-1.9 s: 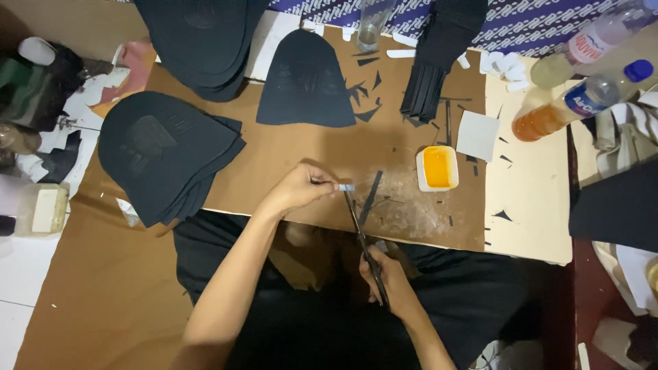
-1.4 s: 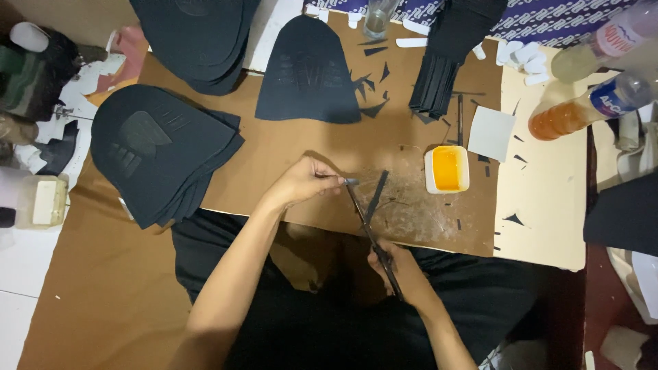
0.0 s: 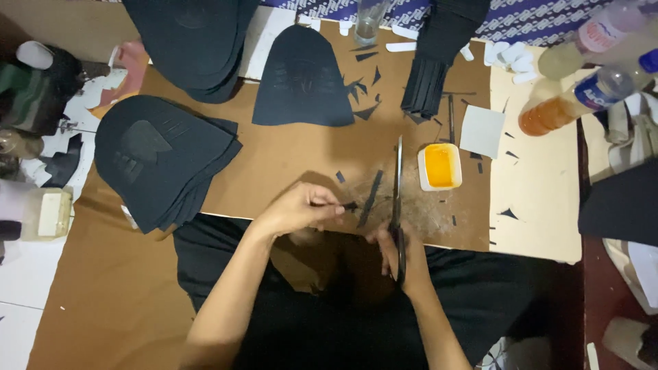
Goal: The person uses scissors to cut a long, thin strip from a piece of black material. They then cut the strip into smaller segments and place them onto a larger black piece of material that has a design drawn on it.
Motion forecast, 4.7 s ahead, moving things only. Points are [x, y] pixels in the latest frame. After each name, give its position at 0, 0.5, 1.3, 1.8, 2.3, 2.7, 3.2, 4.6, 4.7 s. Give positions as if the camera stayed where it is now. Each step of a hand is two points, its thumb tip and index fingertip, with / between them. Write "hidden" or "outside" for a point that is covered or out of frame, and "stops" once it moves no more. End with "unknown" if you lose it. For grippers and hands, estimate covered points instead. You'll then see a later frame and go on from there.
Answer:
black scissors: [398, 214] [400, 196] [348, 251] [349, 250] [376, 228] [397, 201] [356, 270] [478, 237] [491, 228]
short black strip: [344, 207] [343, 213] [331, 196] [331, 194] [325, 213] [342, 223] [331, 196] [313, 214] [315, 215]
left hand: [343, 211]/[343, 211] [333, 217]/[339, 215] [331, 196]/[333, 199] [332, 194]/[333, 196] [327, 216]/[328, 215] [338, 224]/[342, 225] [326, 201]/[330, 199] [301, 200]/[327, 214] [300, 199]/[329, 215]
right hand: [380, 224]/[373, 235] [363, 207]/[382, 210] [338, 266]/[344, 276] [339, 264]/[349, 276] [361, 241]/[360, 246] [357, 214]/[372, 217] [347, 285]/[344, 287] [454, 254]/[461, 256] [474, 245]/[485, 249]

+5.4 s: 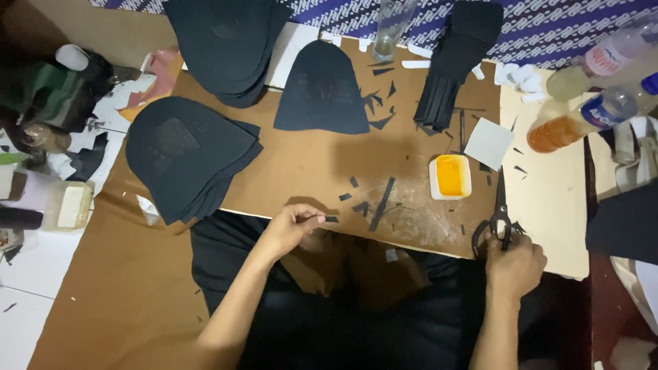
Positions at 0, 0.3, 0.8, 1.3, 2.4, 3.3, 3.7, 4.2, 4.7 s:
short black strip: [327, 219] [361, 223] [391, 221] [402, 221] [435, 247] [377, 204] [385, 199] [383, 196] [392, 198]
long thin black strip: [382, 203] [382, 203] [382, 203] [384, 200] [418, 189] stops
small black segment: [345, 196] [345, 196] [345, 196] [345, 196] hidden [363, 173] [388, 157] [390, 157] [390, 164]
left hand: [325, 217]/[328, 221] [359, 225]/[353, 225] [340, 204]/[336, 195] [381, 223]/[370, 220] [364, 213]/[367, 205] [364, 173]/[364, 172] [391, 157]/[388, 157] [389, 156]/[384, 155] [377, 162]/[376, 158]
right hand: [490, 233]/[512, 239] [386, 238]/[385, 218] [394, 227]/[400, 228] [399, 226]/[407, 230] [432, 250]/[439, 251] [382, 211]/[388, 206] [390, 206]/[396, 200] [390, 199]/[395, 199] [399, 203]/[405, 201]

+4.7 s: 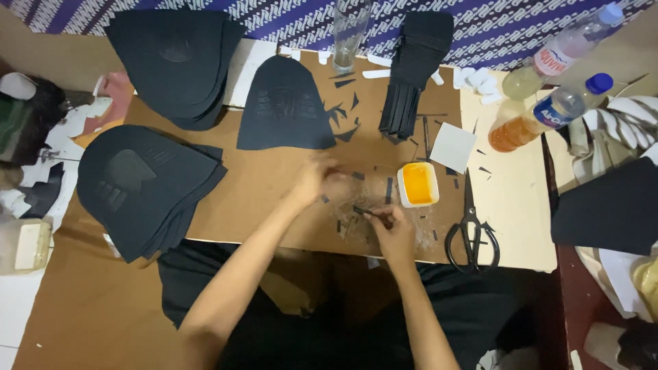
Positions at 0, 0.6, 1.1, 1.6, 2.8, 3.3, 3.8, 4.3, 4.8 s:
black bell-shaped panel with drawn design: [285, 106] [285, 106] [285, 106] [287, 106] [287, 211] stops
short black strip: [362, 211] [361, 213] [361, 187] [361, 184] [333, 257] [316, 263] [311, 232] stops
small black segment: [325, 198] [329, 185] [358, 162] stops
left hand: [345, 175]/[344, 171] [328, 187]/[330, 177] [349, 152]/[354, 151] [270, 119]/[232, 113] [317, 248]/[321, 241] [312, 258]/[313, 270] [297, 244]/[301, 232] [298, 246]/[302, 227] [299, 249]/[306, 226]
right hand: [369, 216]/[375, 213] [365, 216]/[373, 215] [366, 191]/[365, 186] [369, 191]/[371, 192] [354, 260]/[363, 239] [327, 263]/[325, 260] [320, 232]/[322, 230] stops

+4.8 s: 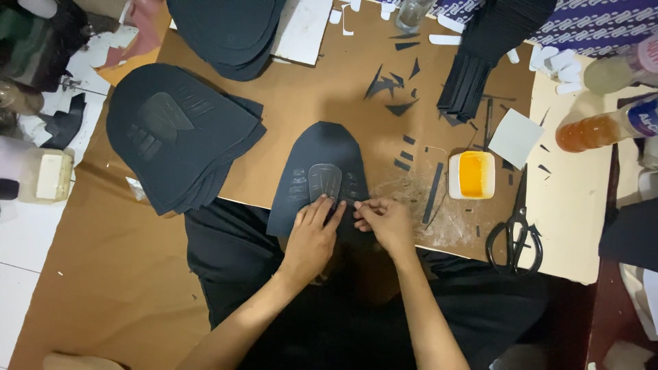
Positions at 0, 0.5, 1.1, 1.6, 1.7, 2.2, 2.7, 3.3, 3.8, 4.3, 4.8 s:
small black segment: [402, 164] [402, 164] [402, 164] [402, 164] [402, 164] [402, 164] [403, 164] [351, 237] [348, 219] [349, 198] [350, 195]
left hand: [334, 226]/[345, 203] [336, 228]/[347, 207] [339, 230]/[351, 203] [341, 232]/[352, 205] [341, 231]/[351, 204] [361, 237]/[360, 206] [365, 238]/[360, 208] [348, 237]/[352, 235] [344, 215]/[347, 216] [340, 218]/[346, 204] [352, 227]/[349, 201]
right hand: [355, 208]/[357, 206] [356, 209]/[355, 209] [359, 210]/[360, 212] [359, 205]/[368, 216] [360, 205]/[371, 214] [414, 221]/[424, 230] [408, 172]/[412, 168] [354, 243]/[359, 228] [358, 222]/[354, 221] [358, 197]/[360, 195] [357, 197]/[359, 196]

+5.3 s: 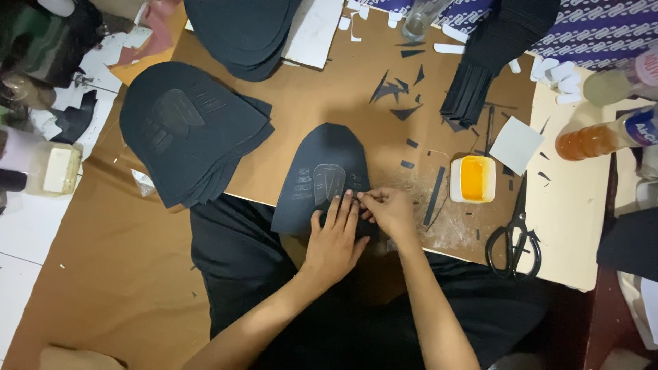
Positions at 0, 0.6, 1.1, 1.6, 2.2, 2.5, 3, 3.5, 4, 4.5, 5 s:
small black segment: [407, 164] [407, 164] [407, 164] [407, 164] [409, 163] [390, 181] [356, 213] [356, 198] [354, 186] [354, 190] [357, 191]
left hand: [367, 238]/[357, 204] [365, 240]/[356, 203] [360, 228]/[360, 195] [370, 222]/[361, 195] [343, 213]/[346, 194] [357, 204]/[356, 199] [350, 213]/[351, 213] [348, 199]/[349, 200] [342, 207]/[347, 198] [346, 210]/[349, 198] [354, 207]/[354, 185]
right hand: [360, 197]/[360, 197] [360, 195]/[372, 200] [373, 194]/[378, 200] [419, 176]/[416, 168] [409, 169]/[415, 161] [389, 185]/[384, 181] [364, 217]/[368, 208] [362, 201]/[362, 198] [363, 190]/[363, 188] stops

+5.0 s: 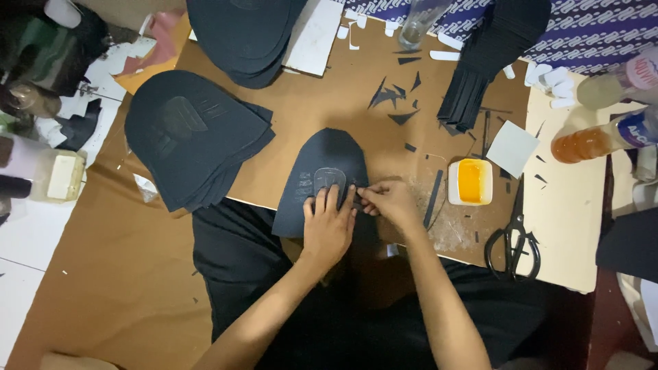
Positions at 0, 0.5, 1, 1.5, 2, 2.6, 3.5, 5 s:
small black segment: [410, 147] [410, 147] [410, 147] [409, 146] [359, 173] [355, 179] stops
left hand: [354, 210]/[354, 188] [353, 211]/[354, 189] [355, 211]/[355, 188] [360, 213]/[361, 190] [354, 179]/[350, 172] [348, 182]/[349, 182] [336, 188]/[343, 184] [333, 192]/[343, 185]
right hand: [361, 193]/[362, 194] [362, 188]/[371, 191] [361, 187]/[374, 188] [409, 146]/[412, 142] [364, 175]/[366, 166] [363, 182]/[363, 171] [363, 184]/[362, 178] [362, 185]/[360, 180]

